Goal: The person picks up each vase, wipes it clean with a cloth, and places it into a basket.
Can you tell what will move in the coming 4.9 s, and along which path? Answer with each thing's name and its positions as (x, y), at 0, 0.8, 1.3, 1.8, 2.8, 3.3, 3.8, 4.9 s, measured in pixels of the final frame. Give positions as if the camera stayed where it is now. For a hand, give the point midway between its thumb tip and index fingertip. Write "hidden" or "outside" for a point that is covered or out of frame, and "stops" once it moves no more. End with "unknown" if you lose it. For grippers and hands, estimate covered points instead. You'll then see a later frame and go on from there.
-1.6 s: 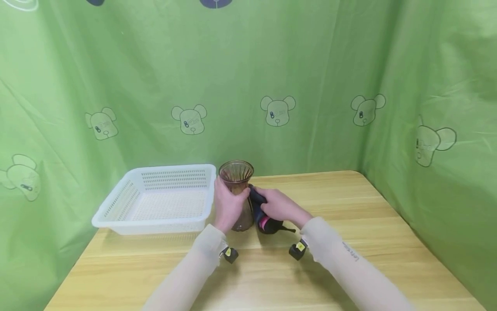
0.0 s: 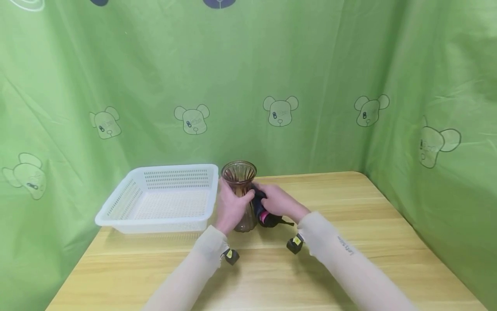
brown ribbed glass vase: (241, 196) (242, 196) (242, 197) (242, 197) (216, 170) (186, 166) (175, 169) (170, 193)
black cloth with pink band: (264, 209) (264, 205) (266, 218) (266, 222) (264, 228) stops
left hand: (255, 182) (253, 182) (258, 182) (256, 183) (231, 153) (203, 148) (196, 156) (194, 194)
right hand: (268, 191) (270, 184) (270, 197) (272, 202) (257, 175) (229, 178) (221, 187) (223, 190)

